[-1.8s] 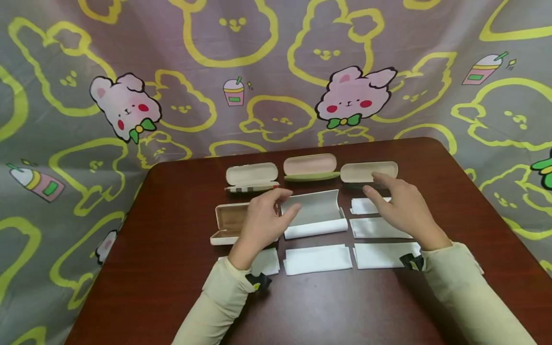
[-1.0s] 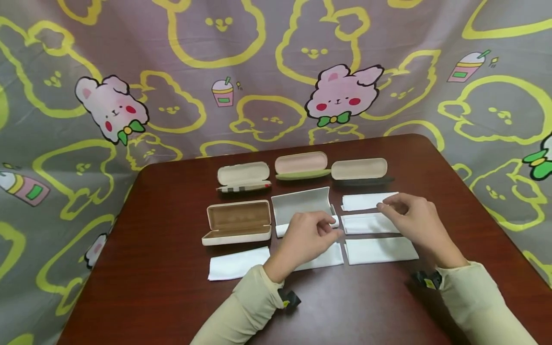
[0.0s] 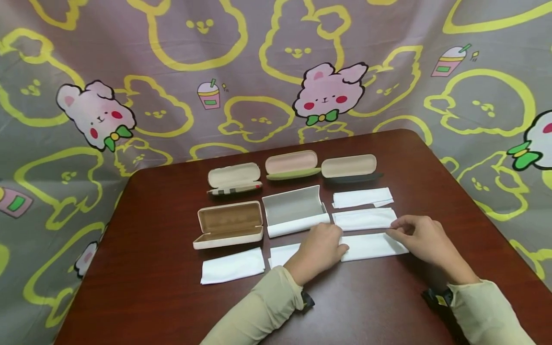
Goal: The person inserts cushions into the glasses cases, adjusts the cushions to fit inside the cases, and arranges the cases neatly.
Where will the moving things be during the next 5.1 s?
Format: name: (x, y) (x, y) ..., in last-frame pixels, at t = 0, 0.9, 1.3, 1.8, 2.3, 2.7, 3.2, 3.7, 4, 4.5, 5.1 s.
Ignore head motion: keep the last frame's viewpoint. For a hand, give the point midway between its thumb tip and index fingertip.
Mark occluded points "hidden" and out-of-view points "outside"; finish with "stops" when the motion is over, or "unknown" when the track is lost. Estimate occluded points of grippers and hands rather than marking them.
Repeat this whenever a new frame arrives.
folded white cloth: (373, 246) (373, 245) (376, 245) (378, 245) (376, 241) (367, 232) (341, 220) (314, 215) (303, 212) (297, 212) (296, 209)
left hand: (341, 248) (339, 243) (343, 244) (345, 248) (346, 246) (335, 234) (311, 219) (287, 215) (276, 212) (270, 211) (271, 211)
right hand: (390, 231) (397, 239) (400, 238) (399, 233) (399, 230) (392, 222) (365, 210) (339, 205) (326, 202) (319, 199) (316, 199)

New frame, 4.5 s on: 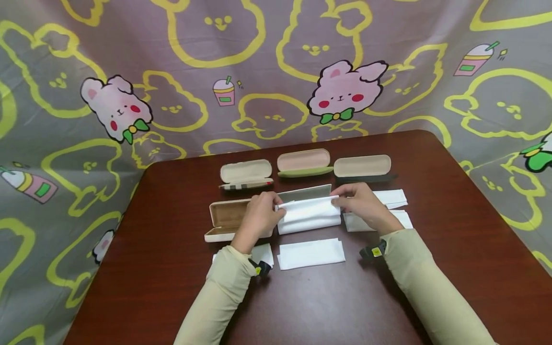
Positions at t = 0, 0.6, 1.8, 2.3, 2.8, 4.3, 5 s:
white glasses case: (308, 196) (308, 196) (308, 196) (306, 206) (306, 205) (306, 214) (305, 213)
left hand: (281, 208) (282, 209) (278, 211) (285, 209) (283, 213) (283, 220) (281, 254)
right hand: (331, 199) (328, 199) (327, 200) (335, 194) (328, 203) (333, 216) (336, 243)

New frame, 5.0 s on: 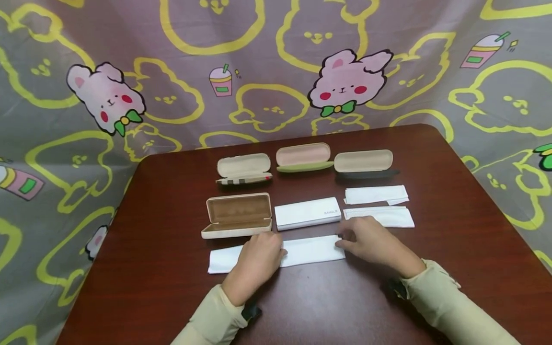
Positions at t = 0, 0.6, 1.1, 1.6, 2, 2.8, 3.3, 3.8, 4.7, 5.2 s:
folded white cloth: (311, 250) (312, 251) (315, 252) (312, 248) (290, 235) (235, 216) (234, 227) (233, 225) (235, 219) (235, 220)
left hand: (281, 252) (283, 251) (284, 254) (279, 251) (256, 235) (206, 213) (207, 224) (208, 224) (210, 219) (212, 221)
right hand: (337, 241) (335, 244) (344, 247) (338, 237) (318, 230) (261, 210) (256, 222) (253, 208) (257, 208) (260, 212)

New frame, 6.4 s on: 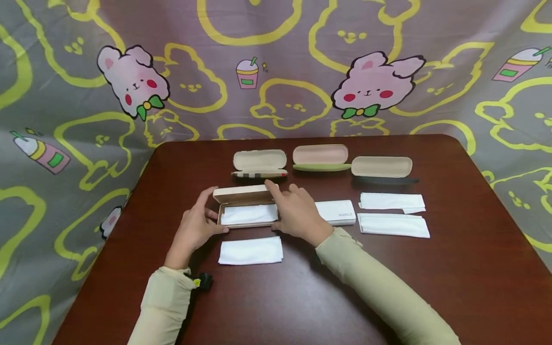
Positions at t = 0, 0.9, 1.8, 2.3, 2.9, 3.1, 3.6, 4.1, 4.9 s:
folded white cloth: (251, 251) (251, 251) (251, 251) (251, 251) (249, 252) (249, 253) (251, 252) (254, 242) (258, 196)
left hand: (222, 208) (219, 213) (219, 223) (224, 238) (226, 252) (224, 256) (224, 256) (230, 246) (235, 199)
right hand: (270, 206) (269, 211) (275, 218) (272, 232) (279, 248) (277, 246) (279, 247) (279, 234) (282, 190)

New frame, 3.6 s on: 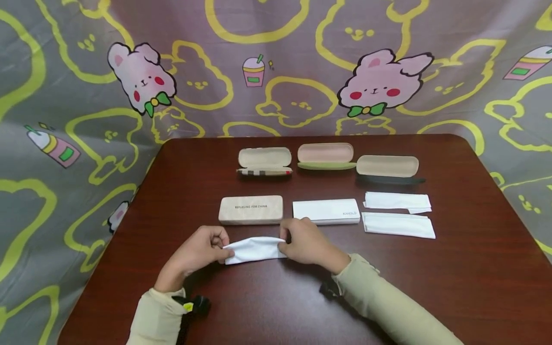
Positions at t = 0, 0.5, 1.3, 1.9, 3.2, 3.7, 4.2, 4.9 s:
folded white cloth: (254, 249) (258, 238) (262, 193) (263, 165) (263, 173) stops
left hand: (229, 252) (234, 242) (240, 196) (241, 165) (243, 172) (242, 177) (240, 168) (243, 170)
right hand: (282, 245) (282, 232) (287, 188) (286, 162) (285, 171) (287, 175) (287, 168) (285, 170)

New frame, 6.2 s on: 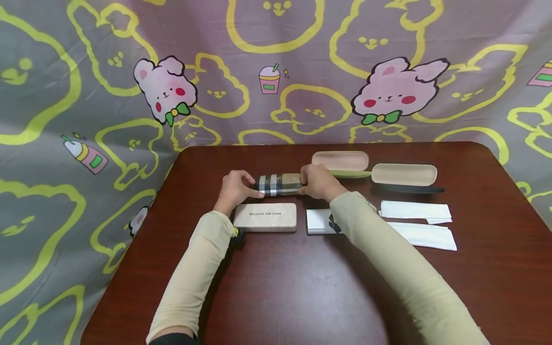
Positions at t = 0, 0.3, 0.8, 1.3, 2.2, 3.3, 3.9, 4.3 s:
left hand: (258, 190) (256, 188) (296, 177) (334, 182) (376, 199) (384, 204) stops
right hand: (301, 189) (304, 187) (324, 178) (357, 180) (415, 195) (437, 208) stops

